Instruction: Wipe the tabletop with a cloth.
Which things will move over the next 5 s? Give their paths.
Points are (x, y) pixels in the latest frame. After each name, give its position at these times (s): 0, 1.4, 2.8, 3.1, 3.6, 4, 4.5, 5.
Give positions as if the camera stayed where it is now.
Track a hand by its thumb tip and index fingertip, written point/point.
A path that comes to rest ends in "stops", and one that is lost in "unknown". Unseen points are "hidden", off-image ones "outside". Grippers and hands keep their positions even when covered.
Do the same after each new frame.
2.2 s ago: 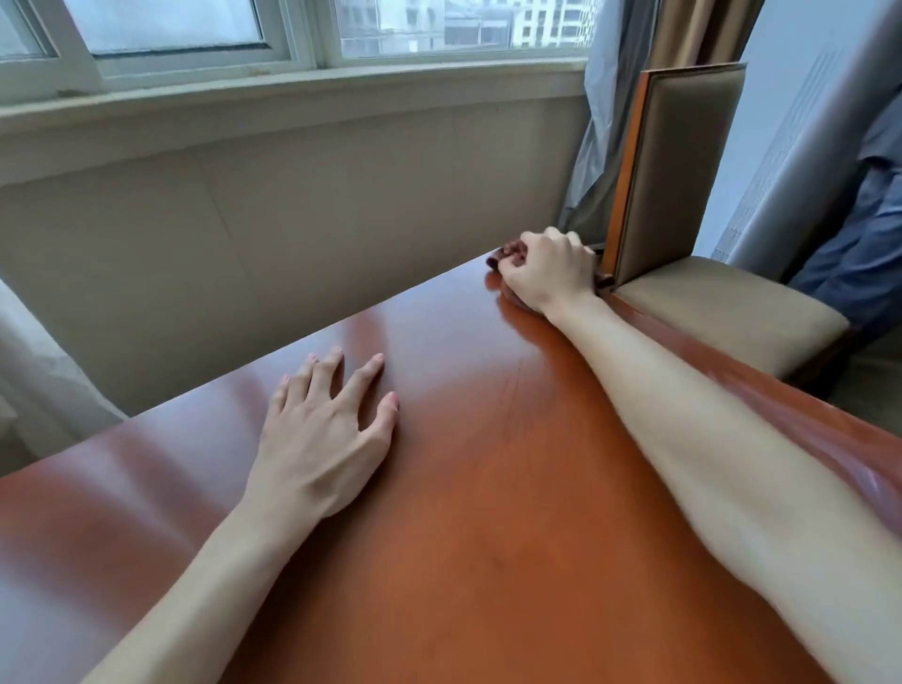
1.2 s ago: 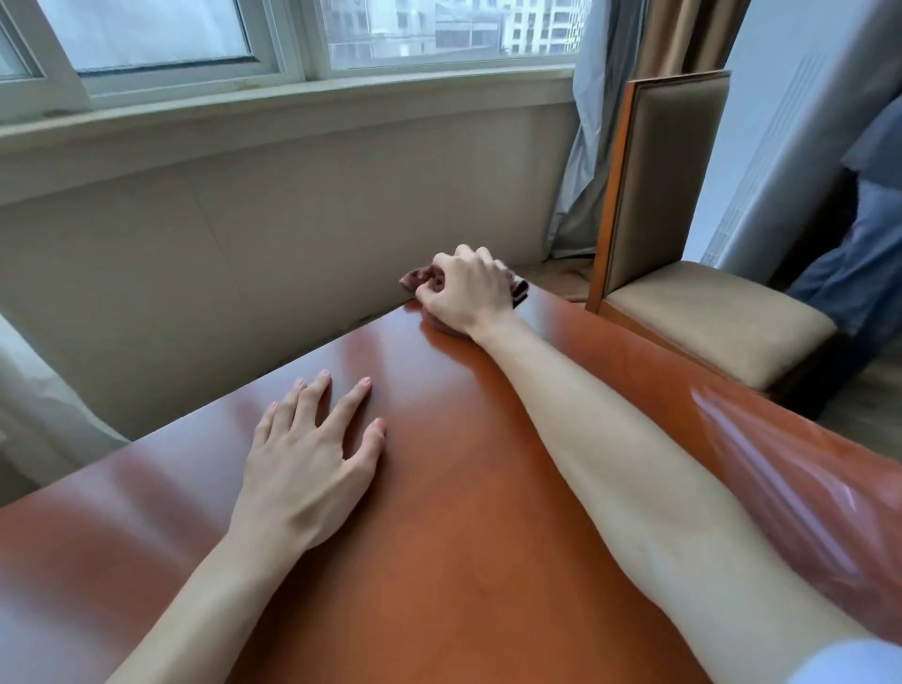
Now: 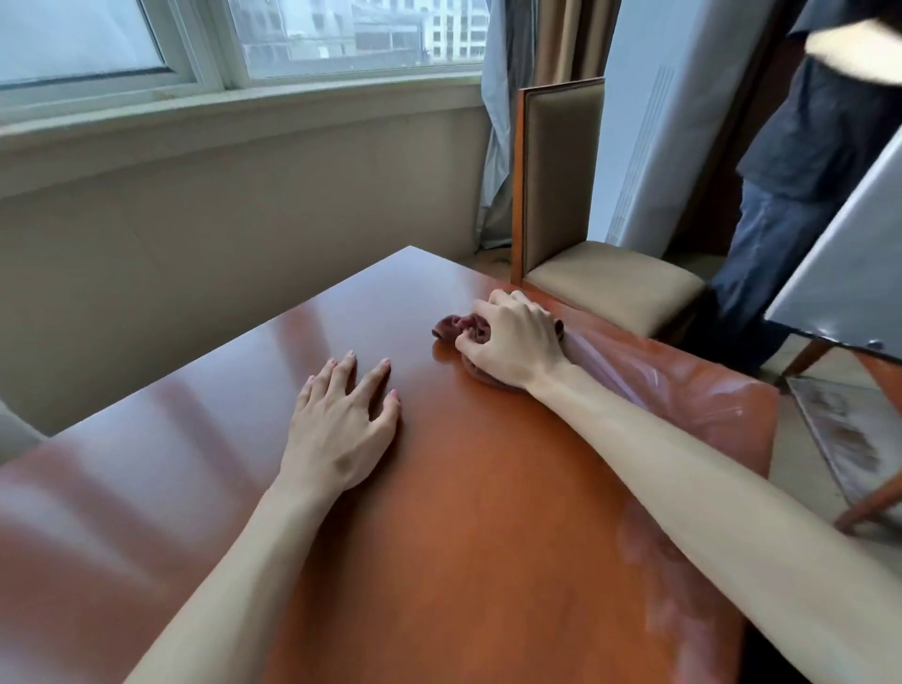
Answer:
dark brown cloth: (482, 336) (512, 379) (505, 306) (541, 558) (520, 293) (515, 368) (533, 368) (521, 321)
left hand: (392, 393)/(384, 356) (448, 422)/(441, 380) (447, 415)/(440, 375) (445, 419)/(439, 381) (443, 414)/(438, 377) (444, 416)/(440, 378) (441, 415)/(439, 380) (438, 411)/(436, 377)
right hand: (463, 338)/(479, 336) (486, 377)/(495, 367) (486, 299)/(500, 299) (515, 554)/(520, 529) (499, 287)/(511, 289) (493, 365)/(508, 363) (507, 364)/(522, 362) (502, 318)/(516, 318)

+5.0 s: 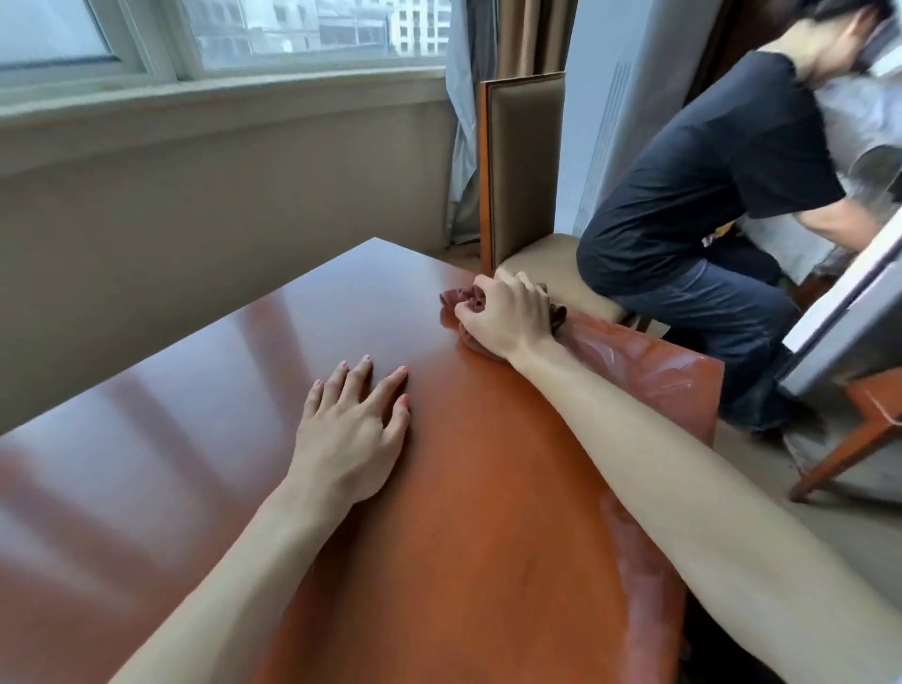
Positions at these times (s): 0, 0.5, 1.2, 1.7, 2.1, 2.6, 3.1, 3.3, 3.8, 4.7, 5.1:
dark brown cloth: (483, 307) (521, 491) outside (549, 633) outside outside (521, 417) (516, 319) (526, 385) (524, 343) (542, 432)
left hand: (402, 396)/(400, 364) (452, 661)/(439, 557) outside/(441, 570) outside outside outside/(342, 653) (420, 464)/(429, 430) (440, 405)/(426, 364) (436, 406)/(424, 365) stops
right hand: (465, 305)/(479, 305) (482, 497)/(504, 479) outside (505, 630)/(526, 610) outside outside (489, 414)/(502, 402) (492, 314)/(505, 313) (503, 383)/(514, 379) (501, 342)/(511, 338) (513, 430)/(519, 413)

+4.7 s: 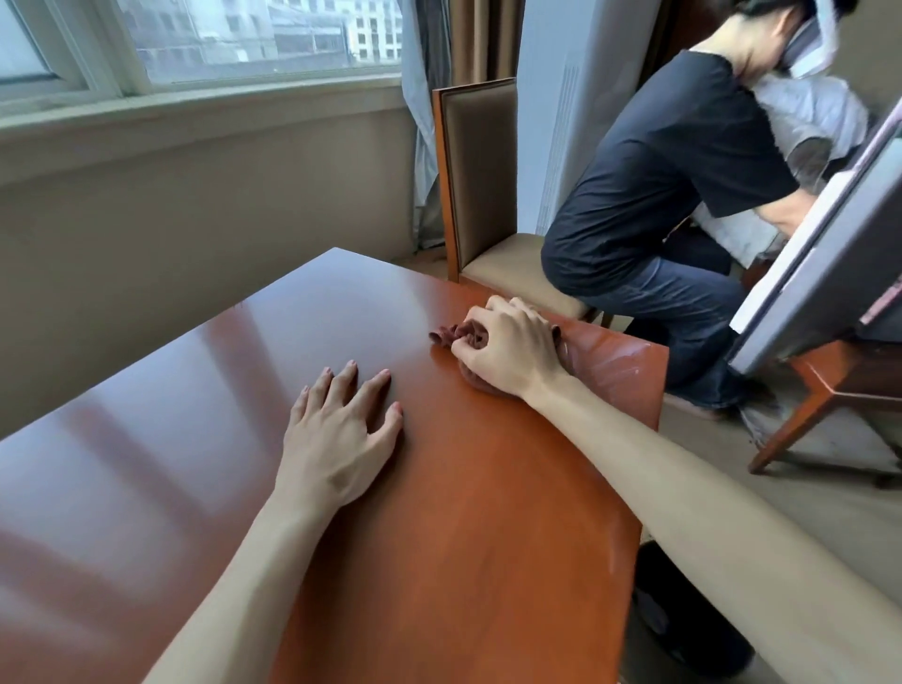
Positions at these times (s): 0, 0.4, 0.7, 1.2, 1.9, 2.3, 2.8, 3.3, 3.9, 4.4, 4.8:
dark brown cloth: (482, 341) (499, 426) (479, 291) (519, 478) (488, 308) (536, 518) (493, 292) (554, 504) (513, 333) (566, 503) (524, 366)
left hand: (397, 406)/(386, 368) (394, 412)/(385, 372) (394, 406)/(383, 367) (395, 413)/(383, 373) (395, 406)/(384, 370) (394, 411)/(384, 375) (397, 405)/(384, 372) (458, 463)/(436, 412) (441, 413)/(426, 372) stops
right hand: (459, 342)/(470, 338) (471, 426)/(478, 410) (456, 286)/(470, 283) (495, 477)/(496, 457) (469, 306)/(481, 306) (497, 516)/(510, 493) (475, 286)/(490, 286) (525, 506)/(529, 482) (488, 331)/(500, 328) (539, 503)/(543, 479) (499, 365)/(508, 357)

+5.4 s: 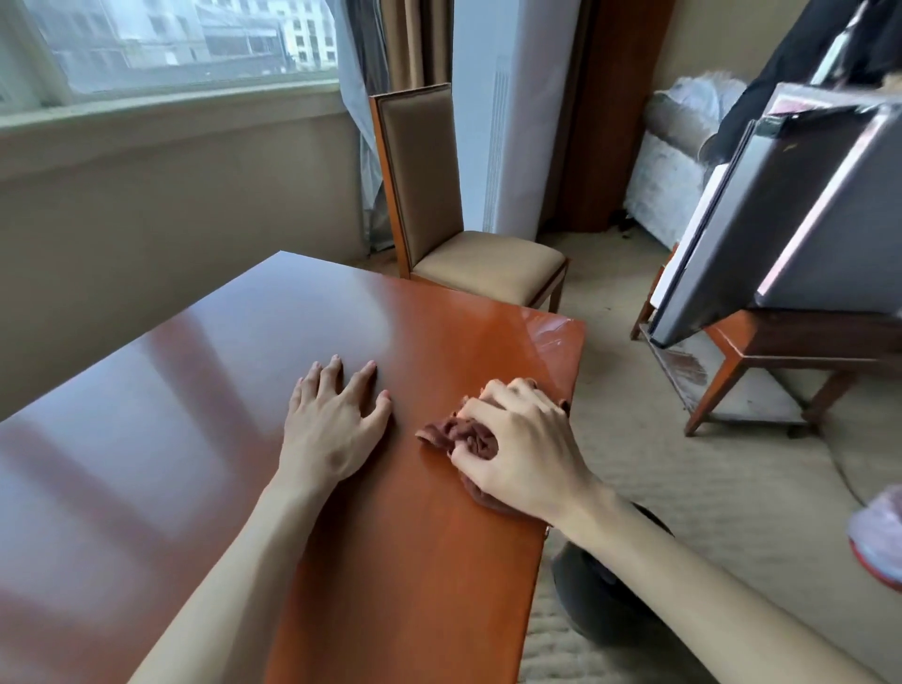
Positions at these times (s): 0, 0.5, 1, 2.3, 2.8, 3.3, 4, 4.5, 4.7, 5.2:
dark brown cloth: (482, 446) (439, 319) (416, 325) (432, 390) (402, 272) (404, 442) (381, 289) (425, 394) (432, 300) (381, 467)
left hand: (385, 393)/(371, 360) (383, 388)/(371, 355) (383, 388)/(371, 356) (375, 382)/(369, 356) (326, 384)/(320, 351) (329, 388)/(320, 354) (326, 384)/(320, 352) (328, 388)/(321, 355) (325, 383)/(321, 353) (329, 391)/(309, 386)
right hand: (458, 443)/(465, 428) (417, 319)/(428, 316) (397, 325)/(411, 326) (402, 412)/(393, 348) (381, 266)/(395, 268) (370, 444)/(377, 419) (359, 288)/(376, 286) (397, 394)/(408, 385) (411, 296)/(427, 301) (345, 477)/(355, 463)

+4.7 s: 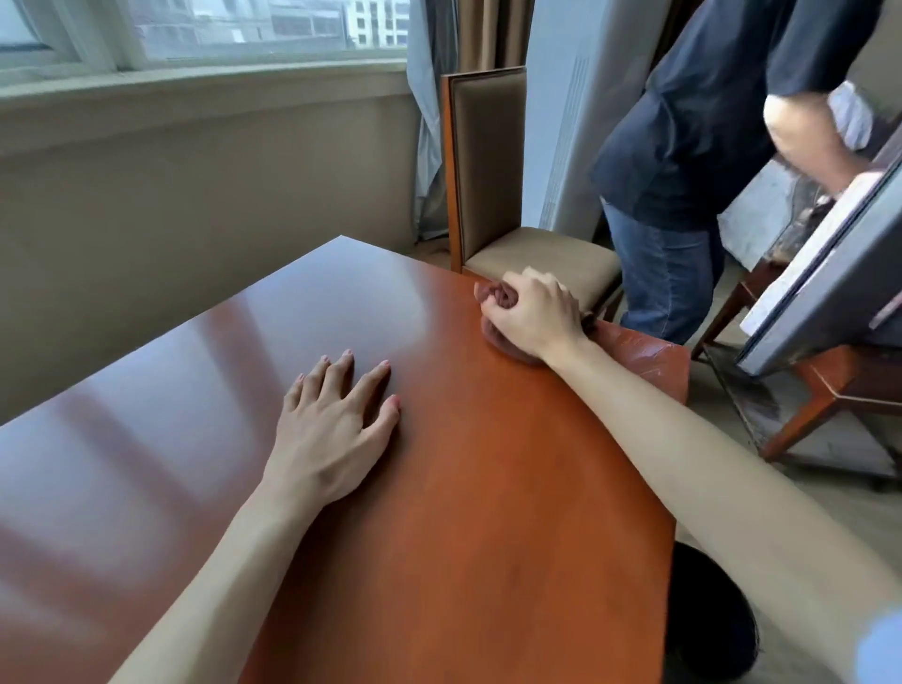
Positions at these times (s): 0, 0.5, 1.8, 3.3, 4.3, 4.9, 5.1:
dark brown cloth: (512, 307) (463, 521) (590, 554) (609, 495) (595, 433) (595, 406) (625, 483)
left hand: (392, 398)/(385, 359) (395, 408)/(370, 395) outside/(438, 578) (479, 415)/(456, 371) stops
right hand: (489, 301)/(506, 309) (421, 531)/(430, 509) (553, 541)/(572, 538) (576, 491)/(576, 469) (567, 426)/(571, 415) (570, 399)/(579, 395) (598, 477)/(595, 460)

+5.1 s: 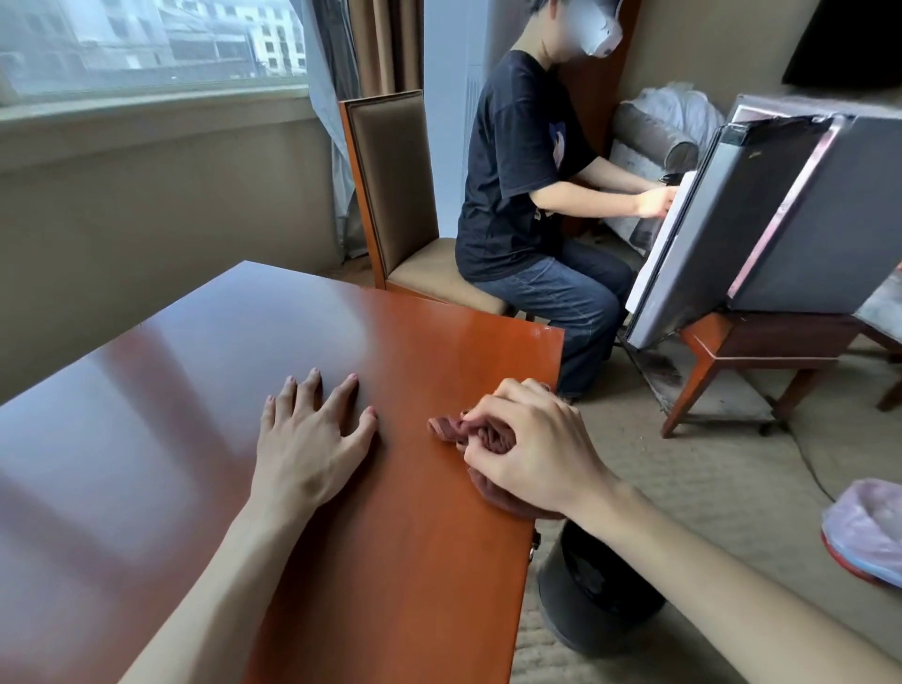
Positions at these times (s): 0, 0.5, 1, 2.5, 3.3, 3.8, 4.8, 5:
dark brown cloth: (496, 444) (498, 334) (533, 311) (484, 399) (392, 373) (388, 321) (395, 393) (405, 307)
left hand: (370, 409)/(353, 373) (370, 410)/(353, 374) (368, 410)/(352, 372) (366, 411)/(353, 374) (343, 387)/(345, 364) (271, 386)/(257, 356) (264, 393)/(256, 361) (261, 388)/(255, 357)
right hand: (472, 442)/(473, 429) (479, 330)/(495, 334) (511, 308)/(524, 307) (460, 401)/(467, 390) (362, 378)/(374, 371) (360, 319)/(374, 316) (367, 395)/(367, 385) (379, 305)/(394, 306)

